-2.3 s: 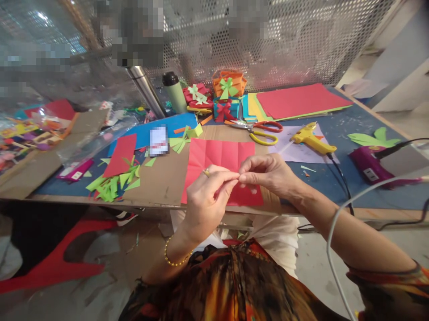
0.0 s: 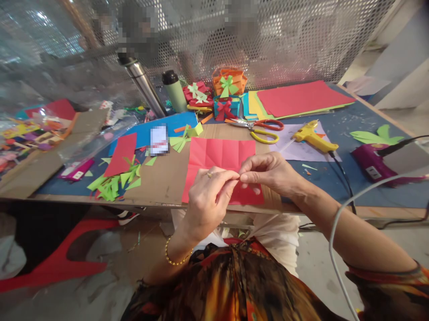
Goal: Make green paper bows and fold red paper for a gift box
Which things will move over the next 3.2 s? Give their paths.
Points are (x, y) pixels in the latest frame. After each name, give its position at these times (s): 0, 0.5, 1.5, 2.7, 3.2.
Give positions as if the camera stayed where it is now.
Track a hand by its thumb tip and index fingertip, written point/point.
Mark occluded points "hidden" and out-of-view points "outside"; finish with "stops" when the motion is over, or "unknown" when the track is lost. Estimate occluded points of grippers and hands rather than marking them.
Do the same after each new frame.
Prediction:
left hand: (236, 179)/(241, 182) (235, 181)/(240, 185) (225, 219)/(227, 233) (229, 205)/(228, 188) (220, 178)/(224, 173)
right hand: (238, 183)/(241, 180) (236, 190)/(240, 185) (245, 170)/(242, 172) (247, 212)/(242, 209) (238, 197)/(236, 187)

